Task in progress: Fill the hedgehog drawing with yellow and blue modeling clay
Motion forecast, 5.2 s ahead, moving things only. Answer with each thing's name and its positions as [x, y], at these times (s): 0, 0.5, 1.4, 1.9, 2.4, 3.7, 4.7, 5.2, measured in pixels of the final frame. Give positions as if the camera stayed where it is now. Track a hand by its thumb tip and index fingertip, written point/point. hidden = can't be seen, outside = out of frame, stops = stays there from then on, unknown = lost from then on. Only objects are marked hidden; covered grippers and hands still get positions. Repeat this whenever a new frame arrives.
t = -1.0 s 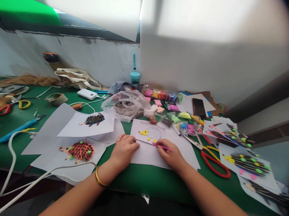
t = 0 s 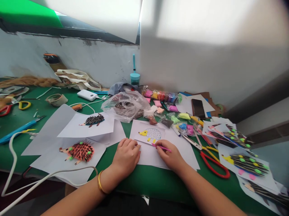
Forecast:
pink sculpting tool: [162, 148] [161, 147] [161, 147] [161, 147] [162, 147] [154, 152] [152, 154] [163, 147]
left hand: [139, 151]/[140, 148] [141, 155]/[142, 154] [145, 156]/[146, 148] [138, 155]/[140, 152] [139, 148]/[139, 150] [141, 148]/[142, 149] [141, 149]/[142, 151] [143, 151]/[142, 151]
right hand: [159, 147]/[155, 147] [159, 148]/[155, 147] [159, 147]/[155, 146] [158, 147]/[155, 146] [159, 147]/[155, 147] [152, 152]/[149, 152] [151, 152]/[147, 153] [158, 146]/[157, 146]

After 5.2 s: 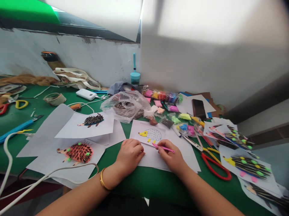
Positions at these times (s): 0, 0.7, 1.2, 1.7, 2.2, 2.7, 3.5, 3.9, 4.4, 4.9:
left hand: [143, 152]/[142, 152] [152, 152]/[153, 145] [153, 153]/[154, 144] [153, 151]/[154, 145] [152, 152]/[154, 145] [153, 152]/[154, 145] [153, 152]/[154, 145] [154, 153]/[156, 145] [152, 151]/[155, 144] [136, 156]/[144, 151]

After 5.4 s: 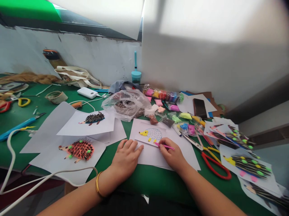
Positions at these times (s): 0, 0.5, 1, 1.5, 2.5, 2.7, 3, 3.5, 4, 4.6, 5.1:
pink sculpting tool: [164, 146] [164, 146] [163, 147] [163, 147] [163, 148] [163, 148] [163, 148] [162, 148] [157, 152] stops
left hand: [138, 155]/[145, 149] [138, 154]/[145, 147] [138, 152]/[143, 149] [141, 153]/[146, 149] [142, 156]/[146, 150] [141, 153]/[143, 147] [141, 152]/[143, 150] [145, 154]/[147, 150] [143, 155]/[144, 151] stops
right hand: [161, 145]/[159, 146] [161, 145]/[159, 146] [160, 146]/[158, 147] [160, 146]/[158, 147] [159, 147]/[157, 148] [159, 147]/[157, 148] [159, 147]/[157, 148] [159, 147]/[157, 148] [155, 151]/[152, 151] [154, 153]/[150, 152] [153, 152]/[150, 151]

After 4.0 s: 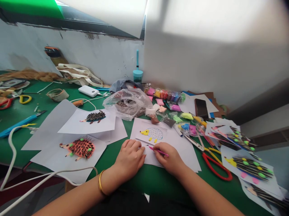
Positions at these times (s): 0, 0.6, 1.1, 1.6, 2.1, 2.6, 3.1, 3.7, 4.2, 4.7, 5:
left hand: [144, 154]/[145, 151] [144, 152]/[145, 147] [143, 152]/[145, 148] [144, 154]/[146, 147] [144, 154]/[147, 150] [145, 154]/[148, 151] [145, 154]/[148, 151] [145, 157]/[149, 153] [145, 153]/[148, 146] [146, 155]/[149, 149] [145, 153]/[149, 146]

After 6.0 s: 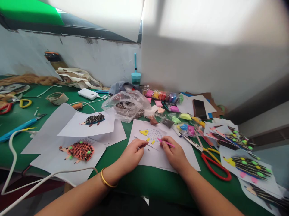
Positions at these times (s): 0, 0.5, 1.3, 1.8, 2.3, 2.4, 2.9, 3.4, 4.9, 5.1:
pink sculpting tool: [166, 143] [165, 144] [164, 144] [162, 148] [161, 147] [161, 147] [162, 147] [162, 146] hidden hidden
left hand: [142, 148]/[149, 144] [143, 148]/[151, 144] [144, 148]/[152, 143] [146, 150]/[153, 143] [146, 150]/[153, 144] [146, 150]/[153, 143] [146, 152]/[152, 145] [147, 152]/[153, 145] [147, 144]/[149, 136] [151, 139]/[151, 129]
right hand: [163, 142]/[161, 142] [161, 144]/[159, 143] [161, 144]/[158, 143] [159, 147]/[156, 148] [158, 147]/[155, 148] [158, 147]/[155, 148] [158, 147]/[155, 148] [159, 146]/[156, 147] [174, 145]/[166, 137] [166, 143]/[160, 135]

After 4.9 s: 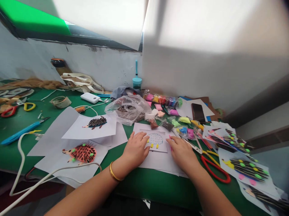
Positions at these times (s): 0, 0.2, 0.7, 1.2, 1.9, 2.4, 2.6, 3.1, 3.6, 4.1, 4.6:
small bag of blue clay: [184, 130] [184, 130] [183, 130] [183, 130] [163, 127] [157, 128] stops
left hand: [148, 147]/[150, 138] [152, 142]/[151, 132] [152, 124]/[153, 123] [145, 122]/[147, 121] [154, 132]/[153, 133] [155, 130]/[155, 132] [155, 131]/[154, 133] [156, 129]/[151, 133] [157, 130]/[153, 133] [158, 133]/[155, 136] [155, 131]/[153, 135]
right hand: [174, 147]/[166, 140] [166, 146]/[161, 138] [173, 133]/[173, 128] [181, 131]/[185, 124] [165, 132]/[164, 120] [159, 134]/[158, 123] [159, 134]/[157, 125] [159, 135]/[157, 127] [161, 133]/[157, 125] [156, 135]/[159, 137] [162, 132]/[163, 138]

